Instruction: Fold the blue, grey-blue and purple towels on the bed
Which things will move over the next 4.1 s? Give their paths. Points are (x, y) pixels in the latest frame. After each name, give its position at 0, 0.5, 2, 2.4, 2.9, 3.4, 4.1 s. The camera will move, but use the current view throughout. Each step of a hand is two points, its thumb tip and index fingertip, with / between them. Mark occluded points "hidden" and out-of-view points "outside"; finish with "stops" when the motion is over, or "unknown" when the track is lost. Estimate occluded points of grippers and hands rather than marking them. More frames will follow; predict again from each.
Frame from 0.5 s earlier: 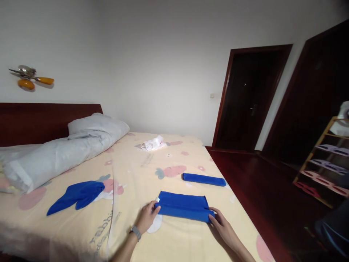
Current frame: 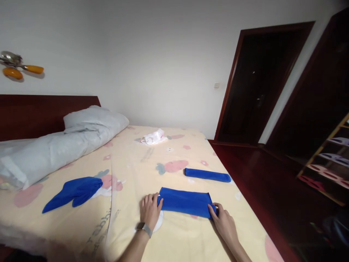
blue towel: (185, 202) (187, 199) (186, 192) (184, 190) (189, 187) (208, 180) (208, 180)
left hand: (161, 198)/(160, 195) (186, 213)/(188, 198) (164, 184)/(161, 183) (164, 189)/(167, 180) (164, 187)/(172, 181) (186, 179)/(192, 174) (187, 183)/(190, 171)
right hand: (211, 206)/(212, 207) (189, 215)/(186, 200) (206, 191)/(206, 189) (207, 196)/(203, 187) (214, 192)/(209, 183) (235, 188)/(228, 181) (232, 177)/(231, 175)

